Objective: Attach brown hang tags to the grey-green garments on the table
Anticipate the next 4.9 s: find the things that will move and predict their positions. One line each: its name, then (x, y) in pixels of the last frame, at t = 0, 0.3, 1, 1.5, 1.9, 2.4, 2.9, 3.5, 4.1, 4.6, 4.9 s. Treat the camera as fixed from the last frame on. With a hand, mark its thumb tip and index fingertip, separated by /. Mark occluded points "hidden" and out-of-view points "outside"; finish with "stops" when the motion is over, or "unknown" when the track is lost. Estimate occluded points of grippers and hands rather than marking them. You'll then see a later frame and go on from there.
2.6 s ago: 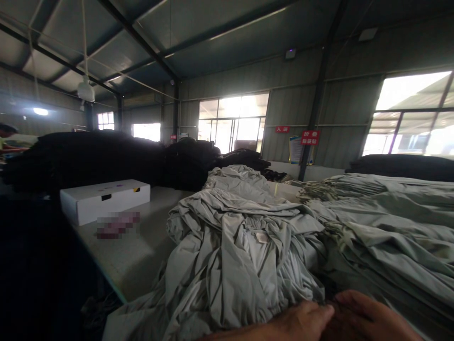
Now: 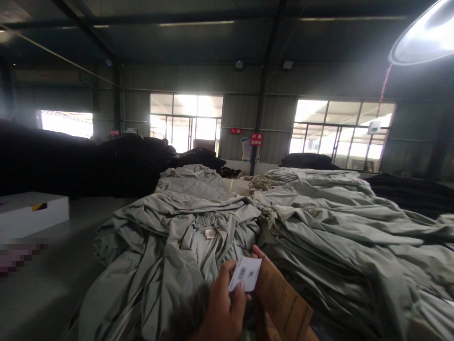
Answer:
brown hang tag with white barcode card: (275, 296) (263, 294) (232, 266) (225, 267) (226, 268) (224, 261) (220, 262) (222, 261) (217, 258) (218, 259) (220, 257)
grey-green garment: (192, 279) (192, 279) (203, 267) (202, 265) (203, 265) (206, 263) (205, 265) (206, 271) (200, 270) (200, 269) (203, 273)
left hand: (241, 282)/(244, 265) (246, 293)/(240, 268) (202, 231)/(207, 229) (198, 229)/(205, 214) (199, 228)/(207, 208) (204, 229)/(209, 227) (211, 231)/(208, 228) (206, 230)/(212, 236) (204, 220)/(201, 219) (201, 216)/(198, 219) (212, 223)/(204, 222)

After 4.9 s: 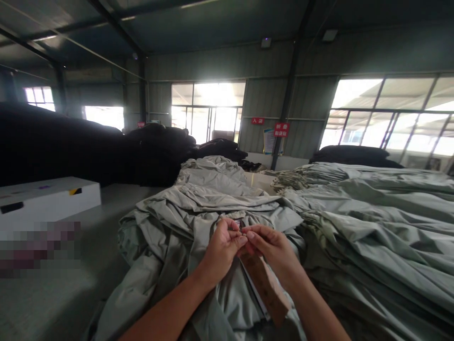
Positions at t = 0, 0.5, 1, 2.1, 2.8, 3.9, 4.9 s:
brown hang tag with white barcode card: (264, 286) (263, 285) (263, 282) (250, 283) (259, 287) (261, 284) (263, 286)
left hand: (250, 235)/(237, 231) (251, 238)/(242, 235) (248, 238)/(243, 243) (247, 243)/(241, 241) (239, 238)/(241, 236) (240, 235)/(241, 237) (236, 240)/(232, 250)
right hand: (246, 231)/(241, 234) (252, 230)/(252, 240) (247, 237)/(240, 233) (244, 241)/(239, 249) (242, 230)/(245, 243) (243, 232)/(246, 242) (247, 243)/(243, 241)

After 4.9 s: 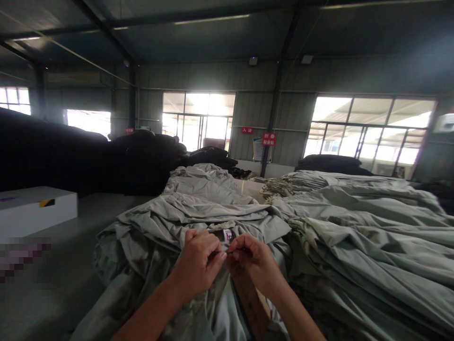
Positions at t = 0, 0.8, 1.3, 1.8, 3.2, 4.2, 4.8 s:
brown hang tag with white barcode card: (250, 299) (262, 297) hidden hidden hidden hidden hidden
grey-green garment: (220, 301) (215, 293) (222, 283) (230, 250) (221, 207) stops
grey-green garment: hidden hidden hidden hidden (229, 294) (236, 315) (224, 302)
left hand: (223, 251)/(219, 262) (216, 240)/(221, 251) (198, 245)/(190, 243) (180, 208)/(184, 208) (207, 243)/(221, 224) (223, 260)/(235, 262) outside
right hand: (234, 254)/(230, 252) (247, 257)/(239, 239) (259, 268)/(243, 245) (265, 217)/(268, 228) (246, 262)/(232, 252) (256, 250)/(250, 250) outside

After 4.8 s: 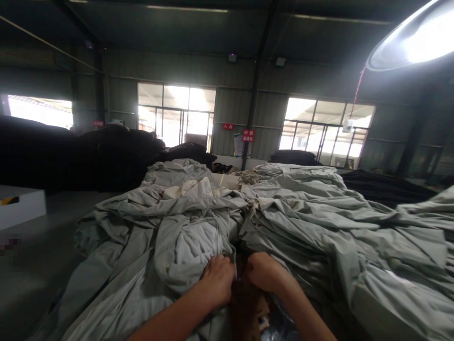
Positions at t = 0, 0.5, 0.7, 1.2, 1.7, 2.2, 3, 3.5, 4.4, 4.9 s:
brown hang tag with white barcode card: (248, 311) (249, 300) (249, 292) (258, 286) (218, 240) (204, 243) (212, 251) (210, 254) (201, 245) (197, 241)
grey-green garment: (188, 256) (185, 252) (185, 251) (185, 251) (185, 251) (185, 251) (192, 249) (186, 253) (182, 251) (178, 252)
left hand: (228, 289)/(233, 277) (213, 280)/(218, 284) (224, 276)/(230, 276) (225, 282)/(233, 276) (215, 239)/(216, 240) (197, 230)/(200, 220) (189, 229)/(197, 228) (194, 226)/(197, 225) (198, 227)/(203, 220) (198, 213)/(197, 204)
right hand: (250, 276)/(249, 280) (251, 279)/(248, 276) (251, 269)/(248, 262) (255, 260)/(246, 255) (221, 216)/(221, 207) (215, 222)/(215, 210) (212, 214)/(214, 217) (208, 222)/(211, 224) unknown

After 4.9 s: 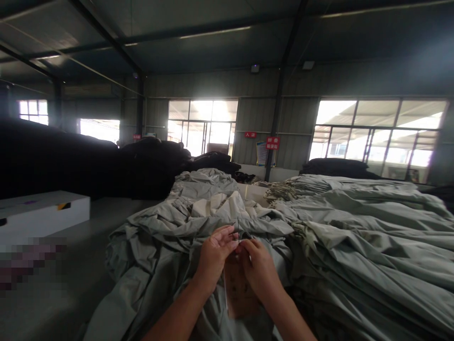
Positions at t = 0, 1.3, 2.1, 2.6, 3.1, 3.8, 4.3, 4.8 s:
brown hang tag with white barcode card: (241, 287) (241, 290) (243, 292) (244, 292) (245, 295) (246, 297) (245, 297) (250, 298)
left hand: (239, 242)/(235, 227) (237, 243)/(240, 246) (243, 250)/(241, 253) (240, 241)/(240, 259) (231, 246)/(240, 249) (233, 246)/(236, 245) (234, 244)/(238, 248) (231, 247)/(233, 255)
right hand: (243, 248)/(236, 253) (247, 242)/(242, 237) (245, 247)/(242, 246) (243, 250)/(240, 257) (239, 246)/(240, 251) (237, 247)/(240, 246) (240, 248)/(240, 251) (237, 248)/(239, 254)

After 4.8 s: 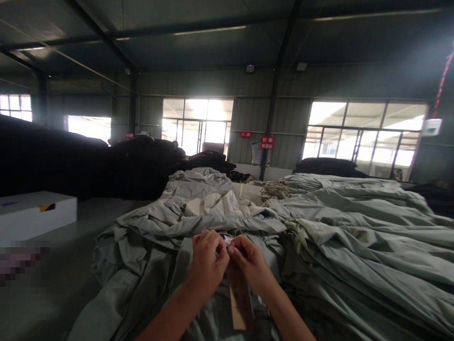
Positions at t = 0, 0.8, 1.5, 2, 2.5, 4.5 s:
brown hang tag with white barcode card: (241, 297) (238, 299) (257, 288) (237, 240) (235, 253) hidden
grey-green garment: (216, 308) (213, 314) (220, 334) outside (231, 332) (216, 254)
left hand: (223, 247)/(224, 255) (224, 256)/(221, 269) (217, 233)/(222, 245) (224, 266)/(228, 269) (215, 255)/(216, 251) (199, 213)/(195, 227)
right hand: (229, 248)/(231, 253) (230, 253)/(228, 255) (243, 250)/(239, 241) (245, 239)/(247, 240) (245, 258)/(237, 246) (265, 283)/(259, 257)

